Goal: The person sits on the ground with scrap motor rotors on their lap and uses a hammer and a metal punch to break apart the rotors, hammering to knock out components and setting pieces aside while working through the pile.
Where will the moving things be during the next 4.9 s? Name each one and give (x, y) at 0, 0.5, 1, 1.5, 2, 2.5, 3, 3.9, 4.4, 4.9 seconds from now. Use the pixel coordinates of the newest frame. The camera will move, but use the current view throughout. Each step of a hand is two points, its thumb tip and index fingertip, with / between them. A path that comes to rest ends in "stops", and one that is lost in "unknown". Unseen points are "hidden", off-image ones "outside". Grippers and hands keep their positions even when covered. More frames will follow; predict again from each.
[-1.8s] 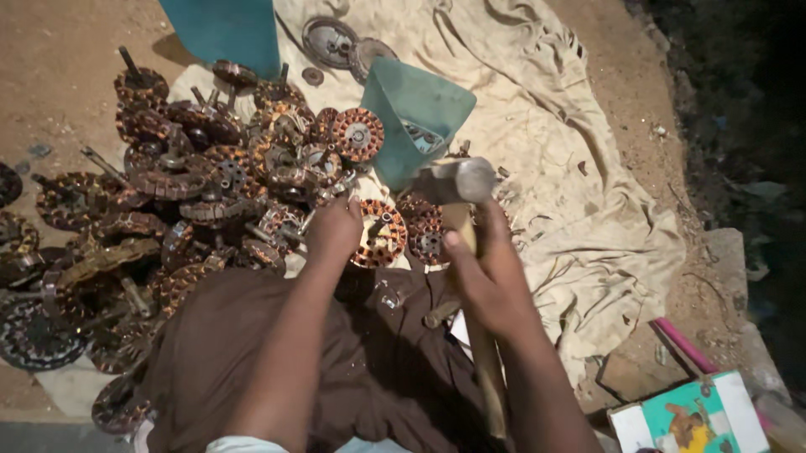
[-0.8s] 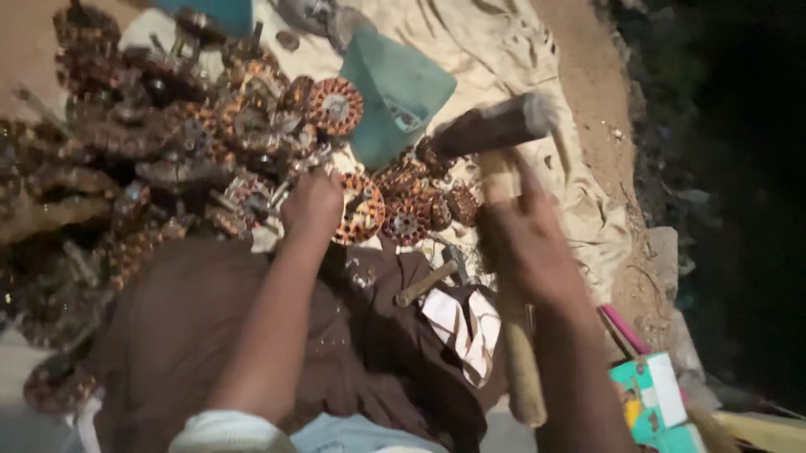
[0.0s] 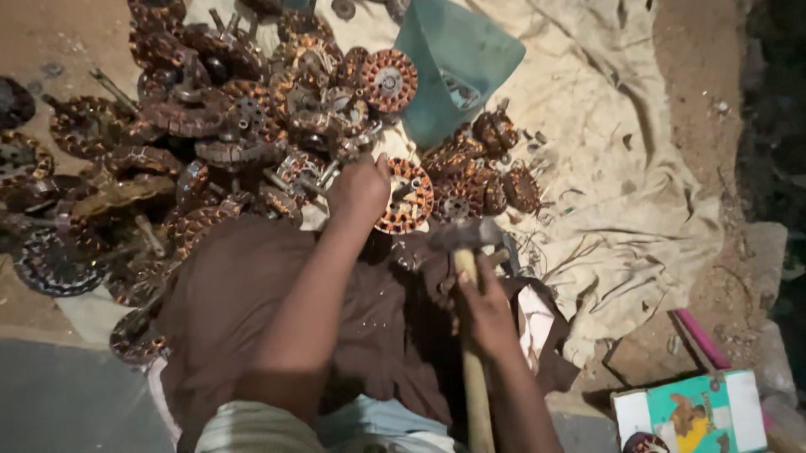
large wooden-handled sledge hammer: (469, 289) (457, 308) (451, 312) (461, 289) (535, 228) (688, 266) (746, 258) (482, 239) (506, 226) (666, 213)
right hand: (462, 277)/(470, 255) (458, 282)/(452, 267) (448, 290)/(447, 268) (457, 276)/(463, 253) (504, 198)/(503, 221) outside outside/(759, 213) (479, 231)/(481, 193) (523, 217)/(534, 184) (616, 231)/(608, 172)

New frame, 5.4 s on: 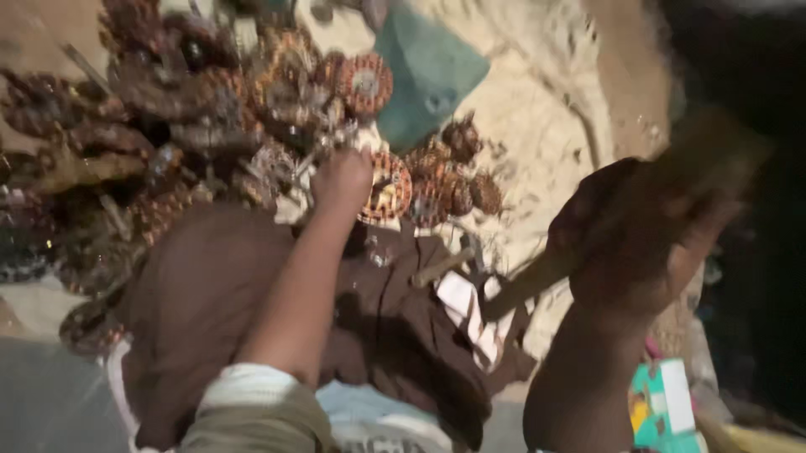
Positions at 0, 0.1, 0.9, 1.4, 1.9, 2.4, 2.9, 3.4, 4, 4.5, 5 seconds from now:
large wooden-handled sledge hammer: (680, 170) (583, 205) (446, 223) (447, 228) (445, 237) (608, 222) (644, 221) (520, 220) (491, 199) (450, 250) (435, 226)
right hand: (591, 207)/(586, 170) (530, 223)/(536, 176) (433, 211)/(461, 168) (444, 206)/(440, 193) (439, 221)/(449, 190) (517, 236)/(518, 222) (569, 265)/(593, 212) (518, 235)/(528, 208) (499, 218)/(497, 185) (454, 244)/(449, 218) (444, 221)/(447, 211)

